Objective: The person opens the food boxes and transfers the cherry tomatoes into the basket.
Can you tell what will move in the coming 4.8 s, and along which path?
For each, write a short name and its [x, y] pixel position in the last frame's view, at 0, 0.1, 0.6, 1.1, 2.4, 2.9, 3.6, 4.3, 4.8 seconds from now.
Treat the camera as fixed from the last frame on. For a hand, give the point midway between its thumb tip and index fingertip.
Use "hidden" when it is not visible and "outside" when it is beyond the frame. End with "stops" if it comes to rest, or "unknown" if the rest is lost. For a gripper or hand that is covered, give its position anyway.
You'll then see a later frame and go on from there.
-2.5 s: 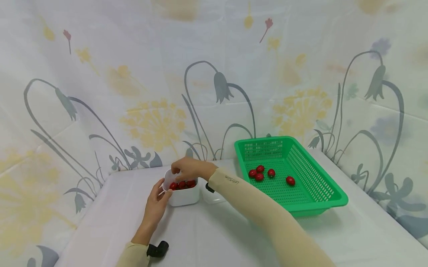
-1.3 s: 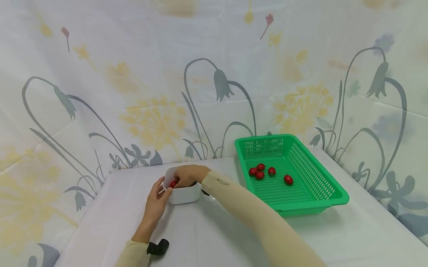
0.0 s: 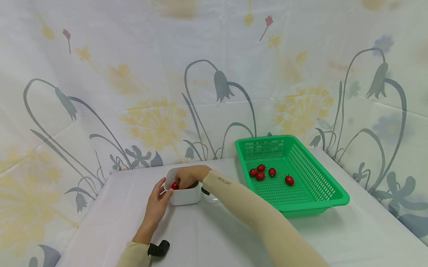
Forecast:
red cherry tomato: hidden hidden hidden [183, 184] [238, 151] [260, 160] [267, 174] [269, 177] [269, 177]
right hand: [184, 188] [185, 189] [182, 187] [182, 183] [238, 154] [261, 163] [267, 174] [251, 159] [228, 160]

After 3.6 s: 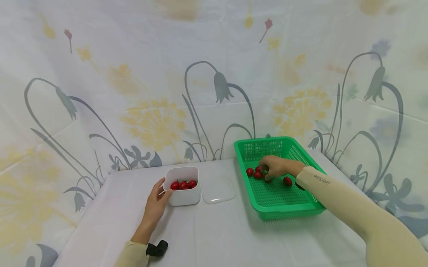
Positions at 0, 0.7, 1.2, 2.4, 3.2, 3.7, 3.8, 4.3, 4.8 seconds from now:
right hand: [266, 175] [250, 160] [227, 161] [186, 180] [184, 184] [186, 184] [185, 184] [183, 186] [182, 187]

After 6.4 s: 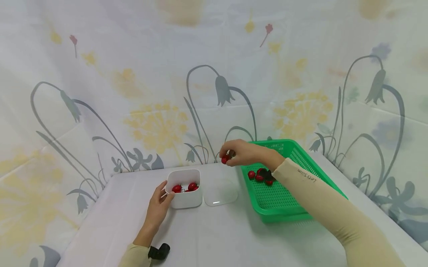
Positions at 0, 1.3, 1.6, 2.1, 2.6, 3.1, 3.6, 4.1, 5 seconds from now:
red cherry tomato: [225, 159] [261, 186] stops
right hand: [226, 161] [261, 180] [261, 179] [253, 168] [235, 157] [207, 164] [190, 174] [183, 187] [186, 190]

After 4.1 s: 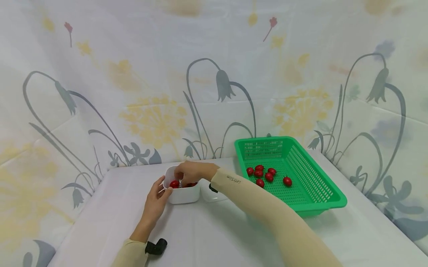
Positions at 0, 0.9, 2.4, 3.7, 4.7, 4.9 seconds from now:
red cherry tomato: hidden hidden [178, 172] [246, 152] [259, 173] [258, 174]
right hand: [182, 183] [185, 186] [180, 175] [245, 156] [263, 176] [263, 176]

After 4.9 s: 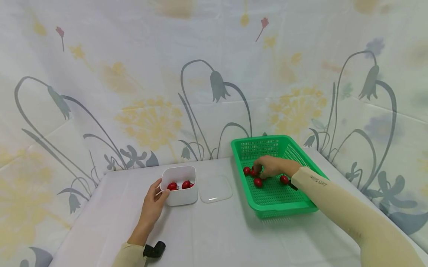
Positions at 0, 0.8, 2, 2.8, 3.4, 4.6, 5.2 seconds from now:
red cherry tomato: [255, 173] hidden [276, 160] stops
right hand: [260, 175] [247, 162] [193, 169] [177, 182] [172, 189] [176, 190] [177, 188]

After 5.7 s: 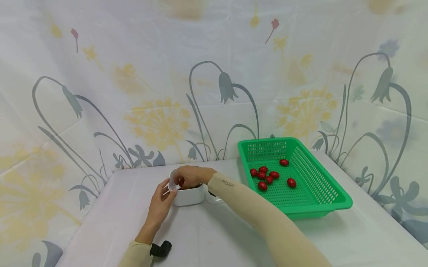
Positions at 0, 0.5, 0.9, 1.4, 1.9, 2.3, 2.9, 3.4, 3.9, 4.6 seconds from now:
red cherry tomato: [181, 180] [181, 176] [192, 170] [220, 161] [251, 158] [270, 164] [277, 172] [281, 181] stops
right hand: [183, 186] [183, 179] [191, 174] [219, 165] [249, 160] [268, 166] [278, 171] [277, 172] [269, 164] [240, 157]

